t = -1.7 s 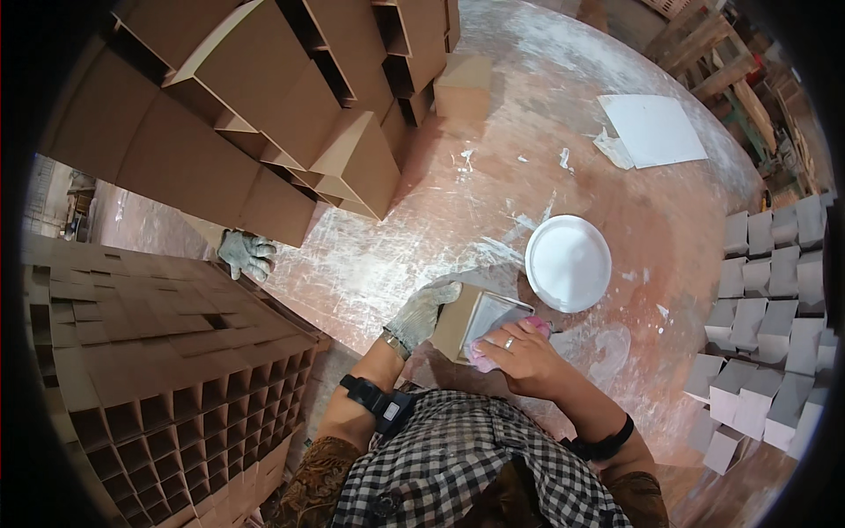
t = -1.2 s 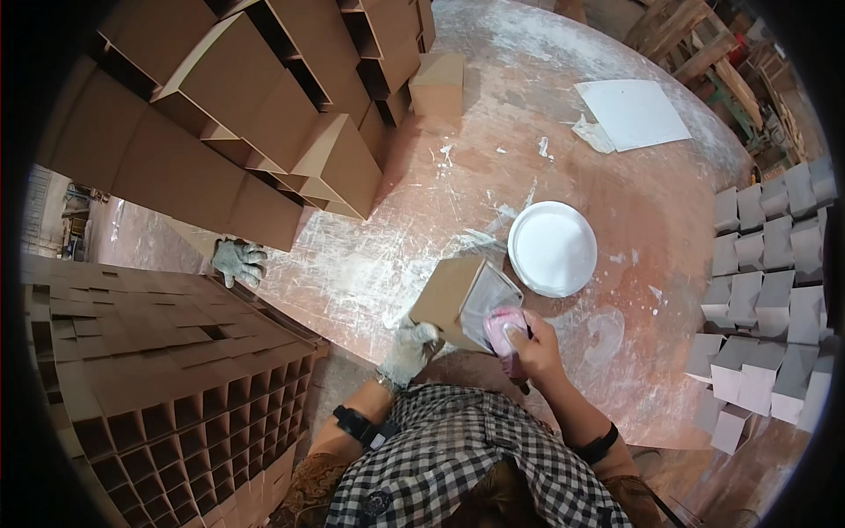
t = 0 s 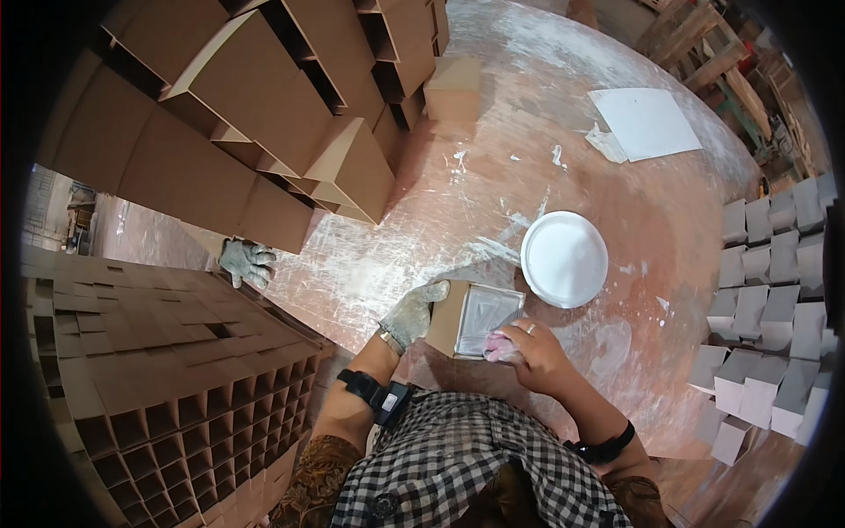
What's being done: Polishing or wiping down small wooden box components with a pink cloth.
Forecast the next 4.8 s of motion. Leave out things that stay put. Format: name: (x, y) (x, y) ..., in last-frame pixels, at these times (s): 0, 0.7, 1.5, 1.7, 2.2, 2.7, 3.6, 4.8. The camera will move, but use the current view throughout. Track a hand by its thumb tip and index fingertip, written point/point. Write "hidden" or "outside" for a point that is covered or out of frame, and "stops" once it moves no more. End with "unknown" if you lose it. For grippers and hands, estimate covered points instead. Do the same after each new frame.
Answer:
small open wooden box: (474, 319) (475, 322) (486, 315) (479, 317) (484, 316) (488, 318) (492, 314) (468, 329)
pink cloth: (503, 346) (501, 298) (515, 352) (495, 298) (533, 297) (530, 369) (511, 354) (566, 352)
left hand: (448, 285)/(464, 279) (456, 295)/(469, 286) (458, 289)/(473, 281) (452, 287)/(469, 283) (445, 288)/(458, 283) (446, 294)/(459, 287) (451, 298)/(464, 291) (470, 353)/(469, 336)
right hand: (514, 355)/(500, 332) (511, 300)/(513, 276) (520, 358)/(509, 339) (506, 314)/(492, 291) (541, 309)/(539, 284) (542, 372)/(539, 349) (530, 362)/(535, 336) (584, 336)/(570, 324)

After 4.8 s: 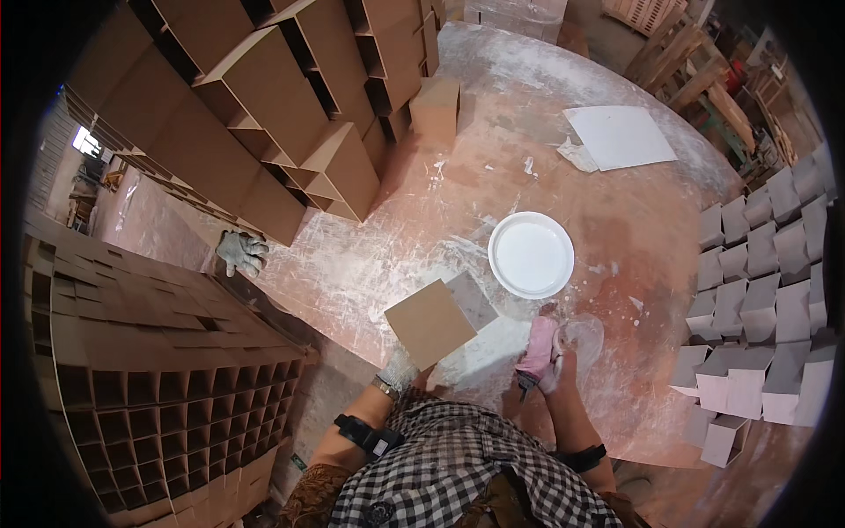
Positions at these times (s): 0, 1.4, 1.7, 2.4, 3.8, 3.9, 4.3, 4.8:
small open wooden box: (438, 319) (464, 298) (465, 293) (466, 295) (467, 289) (473, 291) stops
pink cloth: (537, 348) (562, 286) (553, 290) (492, 295) (446, 312) (464, 317) (471, 324) (471, 285)
left hand: (440, 342)/(440, 327) (467, 333)/(473, 315) (462, 327)/(468, 310) (465, 325)/(469, 311) (471, 326)/(475, 310) (472, 327)/(473, 311) (474, 325)/(471, 308) (475, 318)/(476, 305)
right hand: (555, 332)/(541, 322) (563, 268)/(558, 270) (554, 290)/(560, 282) (503, 299)/(504, 272) (478, 312)/(458, 290) (487, 314)/(468, 292) (489, 318)/(472, 297) (488, 297)/(468, 274)

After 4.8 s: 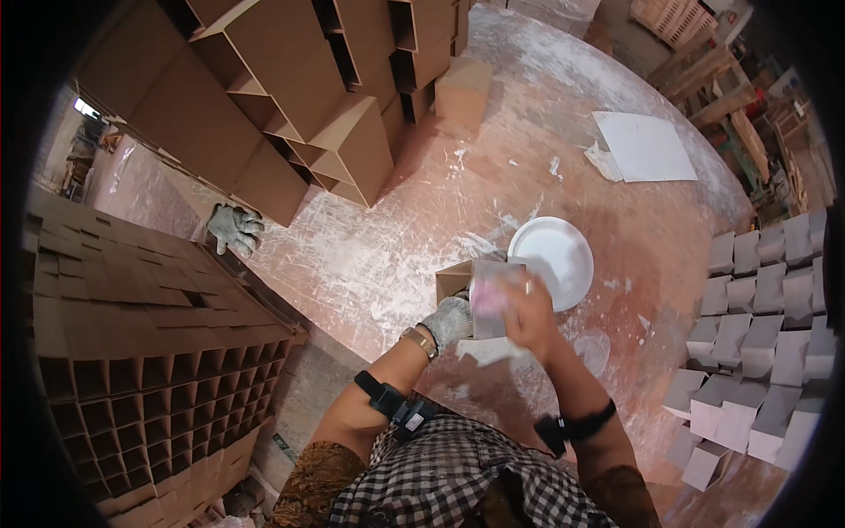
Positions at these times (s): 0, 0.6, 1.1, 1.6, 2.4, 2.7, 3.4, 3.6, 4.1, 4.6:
small open wooden box: (479, 298) (481, 299) (482, 299) (474, 298) (480, 295) (476, 296) (486, 291) (460, 304) (459, 324) (455, 328)
pink cloth: (490, 294) (494, 251) (520, 269) (517, 298) (513, 258) (494, 285) (523, 367) (550, 370) (511, 321) (483, 347)
left hand: (482, 322)/(484, 306) (479, 323)/(483, 307) (476, 324)/(480, 308) (467, 325)/(473, 308) (474, 322)/(476, 310) (477, 323)/(481, 311) (483, 322)/(485, 305) (465, 327)/(467, 305) (461, 352)/(469, 331) (452, 357)/(449, 348)
right hand: (506, 308)/(489, 282) (509, 271)/(499, 244) (531, 289)/(525, 264) (530, 312)/(524, 287) (520, 282)/(517, 254) (508, 295)/(496, 272) (527, 379)/(527, 354) (562, 360)/(558, 341) (515, 329)/(520, 302) (494, 357)/(486, 330)

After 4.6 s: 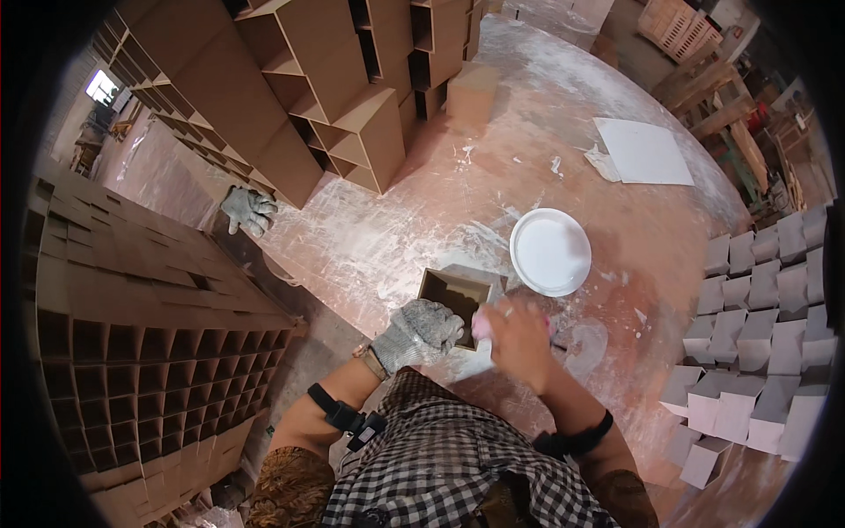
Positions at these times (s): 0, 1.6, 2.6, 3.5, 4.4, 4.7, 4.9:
small open wooden box: (458, 308) (450, 285) (466, 284) (457, 292) (472, 311) stops
pink cloth: (485, 325) (538, 350) (507, 288) (503, 360) (566, 271) (557, 268) (565, 271)
left hand: (454, 335)/(452, 327) (454, 302)/(469, 274) (483, 302)/(493, 272) (468, 313)/(483, 281) (456, 328)/(463, 317) stops
right hand: (495, 335)/(487, 308) (539, 354)/(547, 330) (514, 310)/(514, 281) (504, 375)/(501, 353) (565, 280)/(574, 270) (559, 277)/(566, 270) (566, 276)/(573, 269)

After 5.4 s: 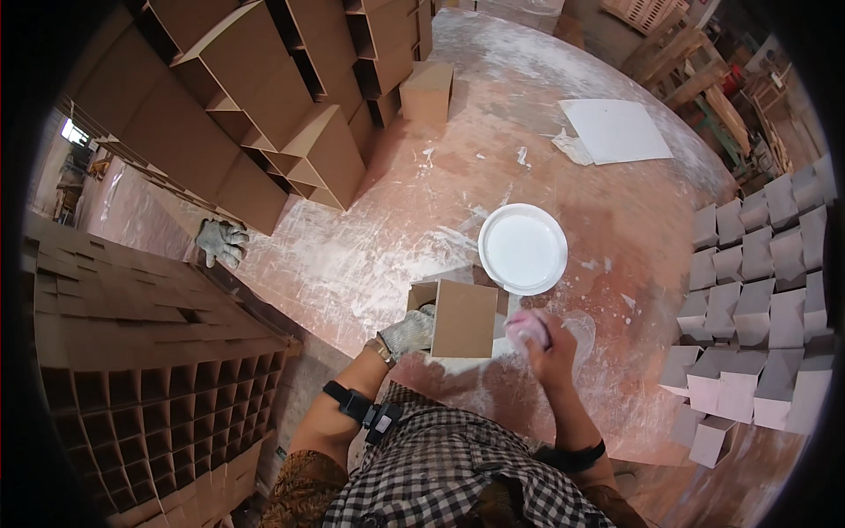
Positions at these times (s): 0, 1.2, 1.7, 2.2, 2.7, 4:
pink cloth: (526, 330) (464, 342) (455, 345) (470, 295) (497, 285) (489, 276)
right hand: (528, 335)/(535, 310) (482, 342)/(476, 317) (471, 336)/(463, 314) (485, 313)/(477, 286) (508, 300)/(507, 277) (505, 295)/(498, 270)

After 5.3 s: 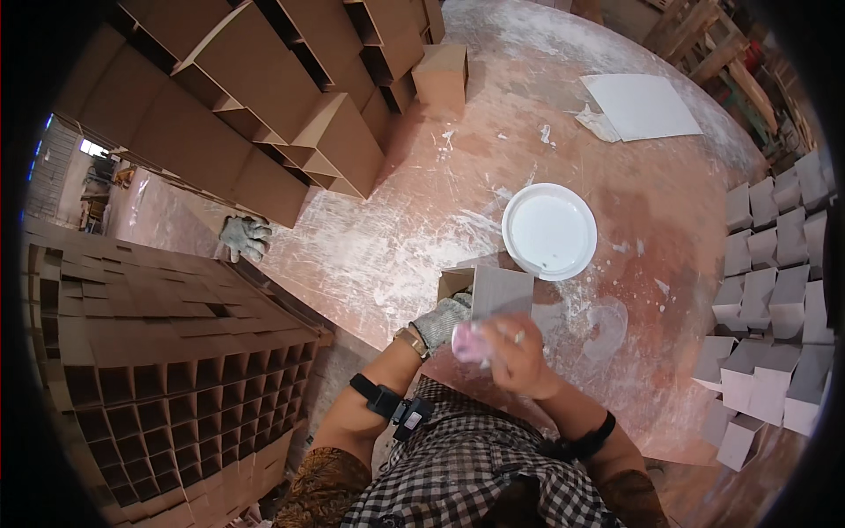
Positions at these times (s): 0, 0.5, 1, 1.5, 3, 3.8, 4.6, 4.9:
small open wooden box: (486, 298) (483, 305) (475, 304) (477, 304) (470, 313) (434, 302) (472, 308) (476, 306)
pink cloth: (470, 342) (472, 378) (498, 319) (504, 259) (567, 309) (604, 370) (561, 360) (538, 339)
left hand: (475, 330)/(482, 313) (470, 328)/(476, 310) (468, 333)/(477, 306) (468, 334)/(477, 308) (475, 346)/(493, 311) (437, 345)/(447, 304) (475, 313)/(470, 300) (476, 320)/(475, 298)
right hand: (499, 336)/(483, 317) (499, 373)/(483, 358) (516, 321)/(509, 301) (517, 276)/(516, 246) (572, 311)/(583, 280) (636, 357)/(626, 335) (570, 346)/(566, 331) (540, 337)/(545, 314)

